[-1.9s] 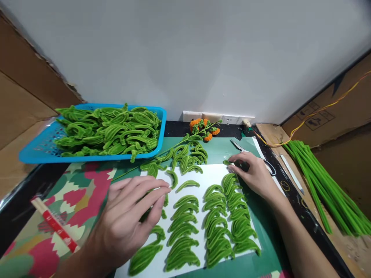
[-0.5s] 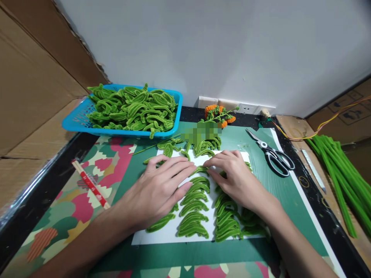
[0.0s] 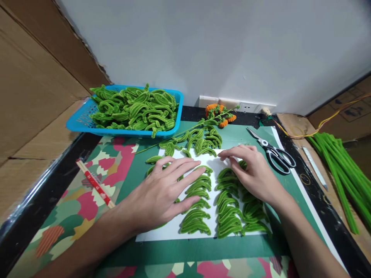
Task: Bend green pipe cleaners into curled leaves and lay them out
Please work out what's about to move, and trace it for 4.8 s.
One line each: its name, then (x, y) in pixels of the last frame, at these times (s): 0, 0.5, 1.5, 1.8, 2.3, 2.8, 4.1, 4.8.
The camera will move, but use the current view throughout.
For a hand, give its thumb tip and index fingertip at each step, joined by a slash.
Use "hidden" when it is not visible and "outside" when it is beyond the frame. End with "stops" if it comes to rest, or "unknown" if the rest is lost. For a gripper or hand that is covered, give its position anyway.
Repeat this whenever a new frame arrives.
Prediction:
left hand: (196, 193)/(206, 172) (198, 238)/(209, 171) (200, 214)/(203, 172) (192, 189)/(202, 174) (186, 182)/(199, 175) (190, 185)/(203, 176) (191, 220)/(197, 218) (183, 176)/(196, 172)
right hand: (231, 160)/(217, 159) (220, 173)/(196, 167) (206, 159)/(202, 164) (208, 161)/(204, 170) (241, 153)/(225, 154) (237, 156)/(228, 159) (240, 157)/(231, 160) (223, 148)/(213, 145)

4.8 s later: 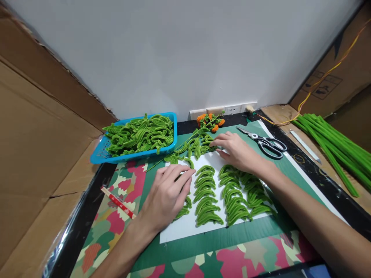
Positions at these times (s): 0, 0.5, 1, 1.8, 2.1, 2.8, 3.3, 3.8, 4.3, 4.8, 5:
curled green pipe cleaner leaf: hidden hidden hidden hidden hidden (211, 146) (207, 152) stops
curled green pipe cleaner leaf: hidden (193, 151) (204, 159) (205, 163) stops
left hand: (188, 179)/(198, 173) (186, 179)/(194, 175) (186, 180)/(193, 178) (188, 182)/(195, 178) (188, 183)/(196, 178) (189, 183)/(196, 180) (189, 185)/(196, 181) stops
right hand: (218, 149)/(210, 149) (198, 150)/(194, 152) (209, 146)/(204, 151) (207, 154)/(207, 153) (207, 157)/(205, 153) (211, 148)/(209, 146) (209, 153)/(206, 154) (207, 150)/(207, 151) (208, 150)/(207, 152) (206, 153)/(204, 155) (207, 150)/(208, 153)

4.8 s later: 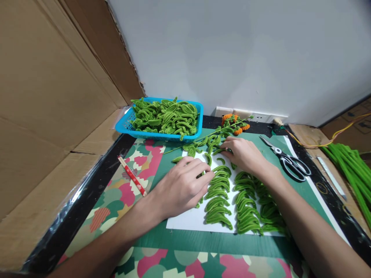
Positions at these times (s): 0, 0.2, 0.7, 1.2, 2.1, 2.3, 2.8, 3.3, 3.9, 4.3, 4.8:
curled green pipe cleaner leaf: (221, 151) (223, 148) (222, 155) (222, 158) (228, 149) (228, 149) (228, 146) (223, 160) stops
right hand: (224, 151)/(221, 152) (226, 148)/(225, 151) (228, 156)/(227, 159) (227, 160)/(225, 161) (231, 152)/(227, 152) (230, 151)/(227, 148) (234, 148)/(230, 147) (227, 160)/(224, 160) stops

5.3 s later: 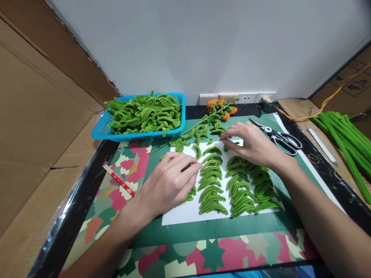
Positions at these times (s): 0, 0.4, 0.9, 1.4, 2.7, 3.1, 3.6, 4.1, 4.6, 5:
curled green pipe cleaner leaf: (228, 147) (228, 147) (228, 147) (228, 147) (224, 148) (221, 144) (218, 143) stops
right hand: (223, 142)/(221, 145) (234, 137)/(230, 141) (213, 147)/(211, 150) (215, 150)/(215, 153) (230, 146)/(228, 148) (227, 136)/(223, 139) (220, 140)/(220, 142) (220, 144)/(220, 148) (227, 146)/(218, 149) (225, 149)/(223, 152)

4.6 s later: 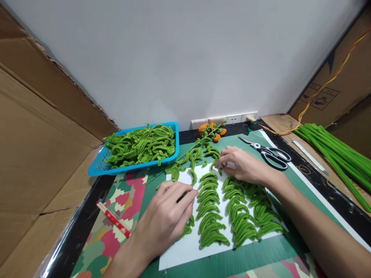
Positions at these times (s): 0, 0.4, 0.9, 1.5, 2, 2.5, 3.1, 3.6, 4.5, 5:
curled green pipe cleaner leaf: (215, 164) (215, 164) (215, 165) (215, 166) (215, 167) (221, 167) (222, 167) (226, 165) (232, 173) (230, 177)
left hand: (189, 198)/(199, 197) (190, 197)/(199, 196) (189, 197)/(199, 195) (189, 197)/(199, 195) (190, 198)/(199, 196) (189, 197)/(199, 194) (193, 200)/(202, 196) (192, 200)/(201, 197) (190, 197)/(197, 193) (178, 184)/(184, 182)
right hand: (224, 167)/(216, 171) (223, 171)/(221, 174) (221, 166)/(220, 169) (219, 167)/(219, 173) (220, 170)/(218, 174) (224, 169)/(217, 169) (219, 169)/(211, 173) (226, 167)/(220, 171) (230, 171)/(226, 173) (229, 162)/(229, 165)

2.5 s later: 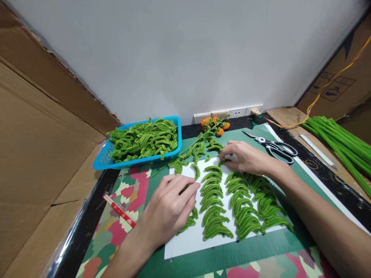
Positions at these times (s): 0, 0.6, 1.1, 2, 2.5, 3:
curled green pipe cleaner leaf: (224, 161) (224, 161) (229, 159) (235, 167) (233, 171) (233, 171)
left hand: (192, 191)/(202, 187) (196, 193)/(205, 189) (195, 193)/(203, 190) (193, 190)/(200, 187) (180, 177)/(187, 175) (191, 185)/(195, 176)
right hand: (227, 163)/(220, 163) (222, 163)/(214, 167) (229, 161)/(223, 165) (233, 165)/(229, 167) (232, 156)/(232, 159) (254, 157)/(250, 159)

